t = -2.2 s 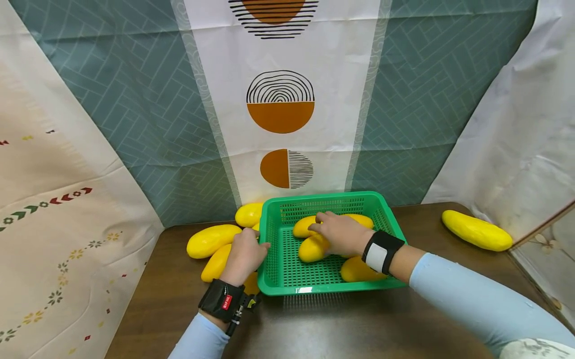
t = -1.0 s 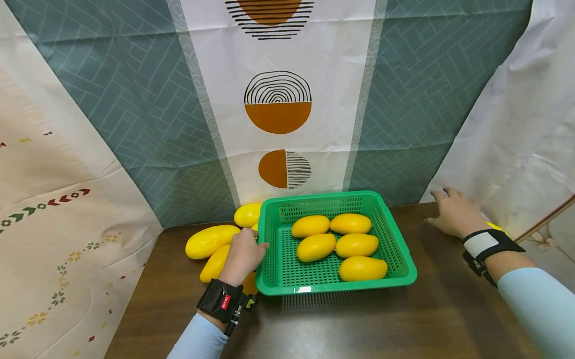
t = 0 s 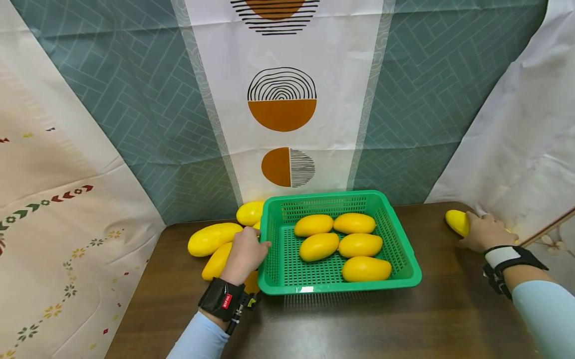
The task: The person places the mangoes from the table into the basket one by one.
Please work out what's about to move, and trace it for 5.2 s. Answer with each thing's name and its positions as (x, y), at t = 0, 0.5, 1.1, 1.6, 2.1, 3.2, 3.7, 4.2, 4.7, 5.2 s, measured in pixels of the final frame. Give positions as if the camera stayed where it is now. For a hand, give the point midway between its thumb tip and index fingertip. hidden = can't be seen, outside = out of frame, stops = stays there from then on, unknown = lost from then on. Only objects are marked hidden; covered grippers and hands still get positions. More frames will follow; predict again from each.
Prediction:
large yellow mango: (479, 230) (479, 231) (469, 234) (463, 238) (433, 208) (319, 253) (312, 268) stops
right hand: (461, 229) (463, 231) (463, 234) (456, 236) (420, 207) (312, 255) (305, 269) (307, 273) (312, 249) (376, 215)

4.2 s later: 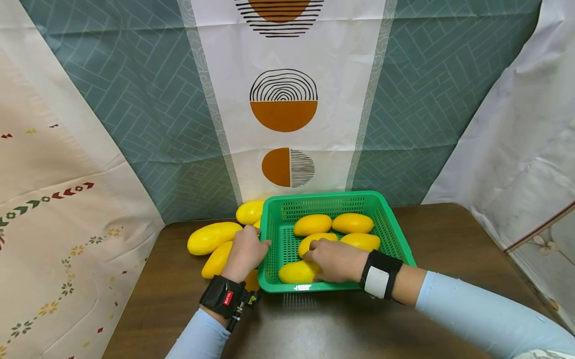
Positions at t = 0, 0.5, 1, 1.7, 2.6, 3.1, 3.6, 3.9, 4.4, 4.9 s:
small orange-yellow mango: (252, 281) (252, 281) (252, 281) (252, 281) (243, 283) (242, 284) (242, 288) (233, 266) (273, 216) (291, 215)
left hand: (263, 236) (263, 236) (263, 235) (265, 237) (243, 272) (239, 286) (241, 290) (232, 268) (272, 217) (290, 221)
right hand: (306, 271) (312, 248) (374, 215) (391, 227) stops

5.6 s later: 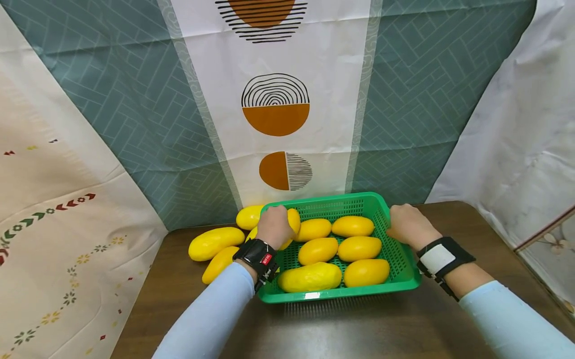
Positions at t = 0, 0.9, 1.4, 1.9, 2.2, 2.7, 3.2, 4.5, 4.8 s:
small orange-yellow mango: (288, 227) (286, 245) stops
small orange-yellow mango: (220, 265) (220, 265) (220, 265) (220, 265) (216, 267) (218, 265) (220, 267) (280, 211) (288, 214)
left hand: (289, 229) (279, 224) (251, 209) (224, 239) (220, 256) (220, 266) (220, 269) (278, 210) (284, 213)

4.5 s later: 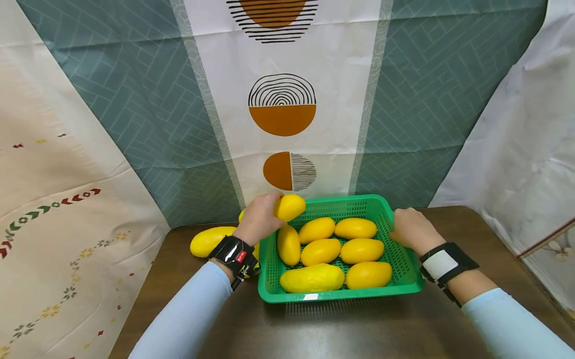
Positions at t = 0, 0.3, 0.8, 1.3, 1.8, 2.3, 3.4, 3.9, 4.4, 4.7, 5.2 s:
large yellow mango: (215, 240) (215, 240) (215, 240) (215, 240) (215, 240) (215, 240) (219, 238) (217, 234) (248, 211) (282, 205) (326, 203)
left hand: (282, 210) (288, 213) (289, 219) (285, 216) (247, 207) (218, 230) (208, 244) (207, 241) (239, 218) (269, 210) (310, 204)

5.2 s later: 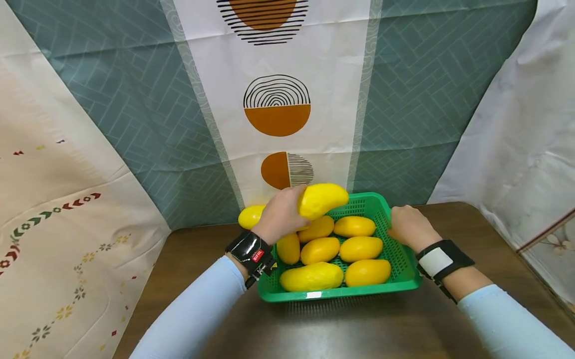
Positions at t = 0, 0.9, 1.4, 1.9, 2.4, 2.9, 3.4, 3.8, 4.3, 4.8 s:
large yellow mango: (321, 201) (345, 209) (346, 213) (344, 213) stops
left hand: (307, 203) (332, 212) (335, 215) (333, 213) (313, 193) (274, 193) (236, 221) (239, 243) (252, 248) (252, 248)

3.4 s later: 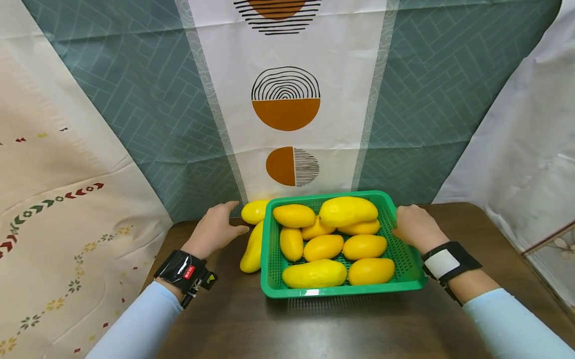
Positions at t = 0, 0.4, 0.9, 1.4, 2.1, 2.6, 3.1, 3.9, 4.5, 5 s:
large yellow mango: (253, 248) (253, 248) (255, 247) (256, 246) (249, 251) (231, 234) (269, 214) (351, 228) (363, 235) (367, 236)
left hand: (240, 216) (243, 238) (255, 244) (256, 243) (244, 255) (224, 239) (261, 220) (341, 235) (353, 242) (358, 246)

